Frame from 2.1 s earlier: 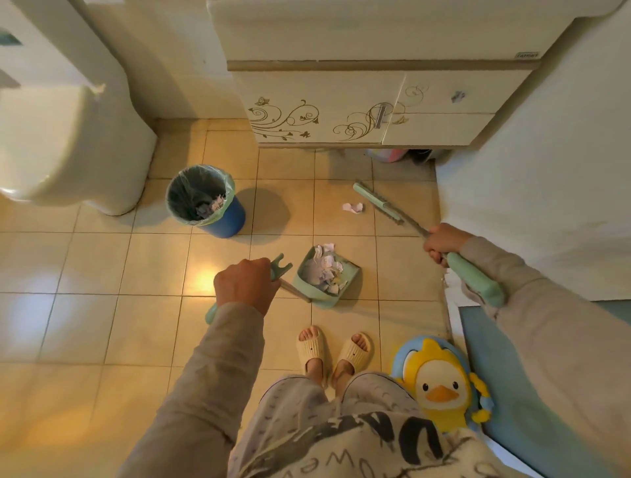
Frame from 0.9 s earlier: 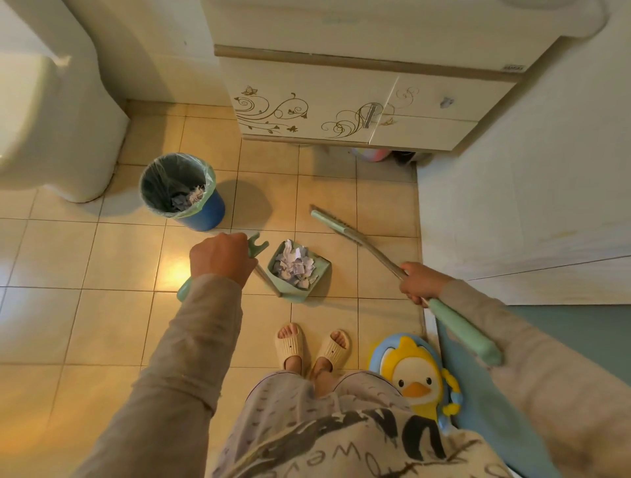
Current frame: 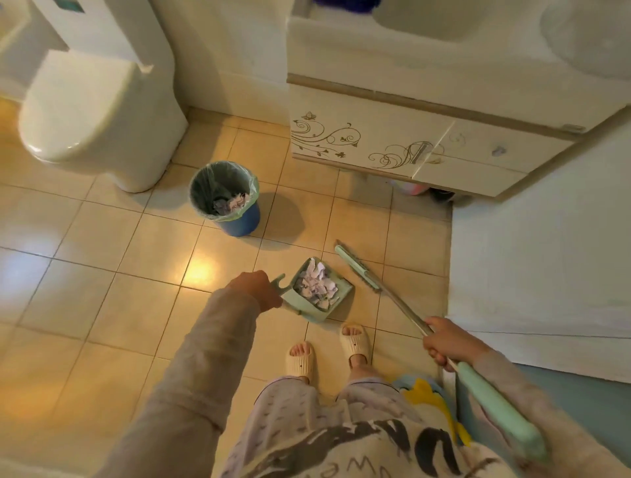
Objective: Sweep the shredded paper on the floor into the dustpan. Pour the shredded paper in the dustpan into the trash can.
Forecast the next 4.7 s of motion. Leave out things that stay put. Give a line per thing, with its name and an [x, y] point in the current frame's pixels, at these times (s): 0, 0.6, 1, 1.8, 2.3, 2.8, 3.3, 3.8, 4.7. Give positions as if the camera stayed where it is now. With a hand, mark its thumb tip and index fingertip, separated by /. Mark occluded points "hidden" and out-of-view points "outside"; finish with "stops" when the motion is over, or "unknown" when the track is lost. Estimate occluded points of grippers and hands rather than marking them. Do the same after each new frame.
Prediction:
green broom with metal shaft: [402, 306] [382, 273] [377, 264] [337, 272] [340, 275] [343, 277] stops
green long-handled dustpan: [317, 291] [324, 288] [306, 301] [137, 245] [185, 203] [189, 197] [216, 195] [213, 194] [210, 187]
pile of shredded paper: [317, 284] [321, 282] [302, 295] [126, 238] [199, 198] [216, 209] [224, 215] [226, 218] [234, 201]
left hand: [280, 299]/[265, 294] [277, 399]/[266, 395] [277, 442]/[271, 437] [207, 389]/[206, 389] [179, 371]/[163, 358] [193, 359]/[176, 350] [180, 371]/[174, 353] [137, 354]/[135, 339] [145, 346]/[142, 327]
right hand: [429, 344]/[418, 328] [413, 293]/[400, 287] [408, 275]/[397, 275] [350, 286]/[351, 286] [358, 291]/[358, 297] [360, 292]/[361, 301] [360, 291]/[361, 299] [365, 295]/[365, 302] [359, 288]/[359, 296]

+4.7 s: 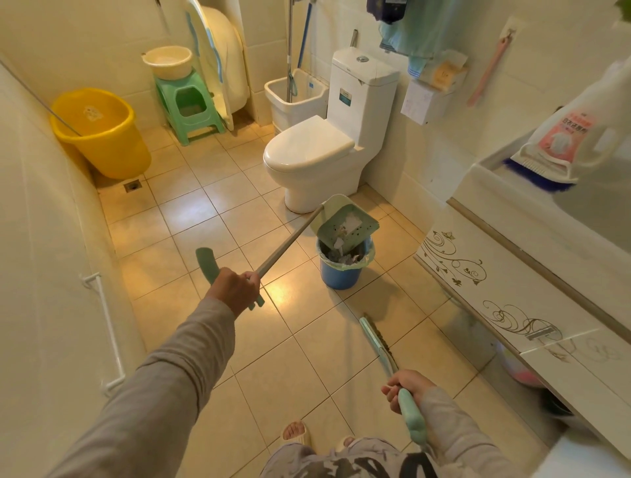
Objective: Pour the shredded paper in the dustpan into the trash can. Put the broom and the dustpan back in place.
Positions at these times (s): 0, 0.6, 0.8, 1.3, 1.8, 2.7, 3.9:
green broom with metal shaft: [388, 363] [389, 364] [390, 365] [394, 370] [392, 364] [381, 345] [249, 222]
green long-handled dustpan: [343, 225] [344, 233] [346, 234] [339, 223] [273, 311] [248, 356] [153, 227]
left hand: [235, 283]/[243, 272] [235, 288]/[247, 273] [243, 304]/[257, 290] [254, 332]/[254, 318] [235, 373]/[227, 369] [181, 400]/[168, 401] [102, 244]/[96, 248]
right hand: [391, 387]/[385, 391] [390, 391]/[385, 393] [390, 393]/[385, 395] [395, 400]/[393, 403] [391, 389]/[390, 388] [391, 353]/[387, 351] [258, 228]/[255, 223]

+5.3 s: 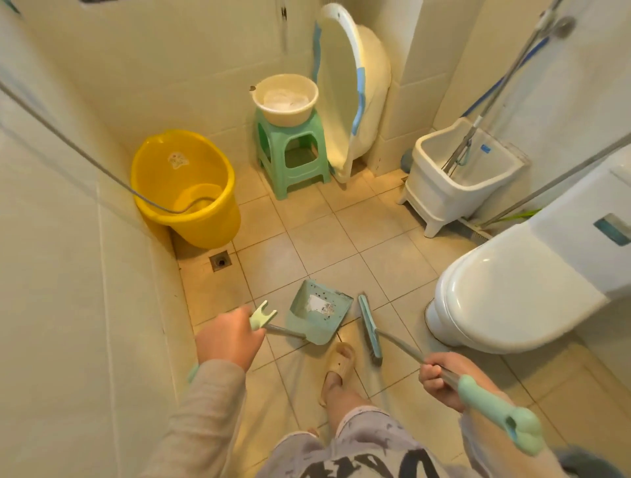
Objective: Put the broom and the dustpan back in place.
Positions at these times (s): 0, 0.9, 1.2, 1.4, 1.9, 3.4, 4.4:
green broom with metal shaft: [407, 350] [422, 168] [421, 141] [424, 128] [467, 139] [596, 131] [613, 114]
green long-handled dustpan: [317, 312] [376, 163] [387, 138] [392, 133] [434, 139] [557, 125] [562, 131]
left hand: [262, 322]/[256, 319] [361, 137]/[359, 138] [396, 111]/[401, 112] [425, 105]/[433, 108] [489, 103]/[489, 115] [594, 100]/[595, 114] [627, 105]/[622, 113]
right hand: [423, 367]/[428, 360] [435, 173]/[443, 167] [447, 142]/[449, 131] [447, 120]/[453, 121] [492, 120]/[469, 138] [620, 118]/[603, 134] outside

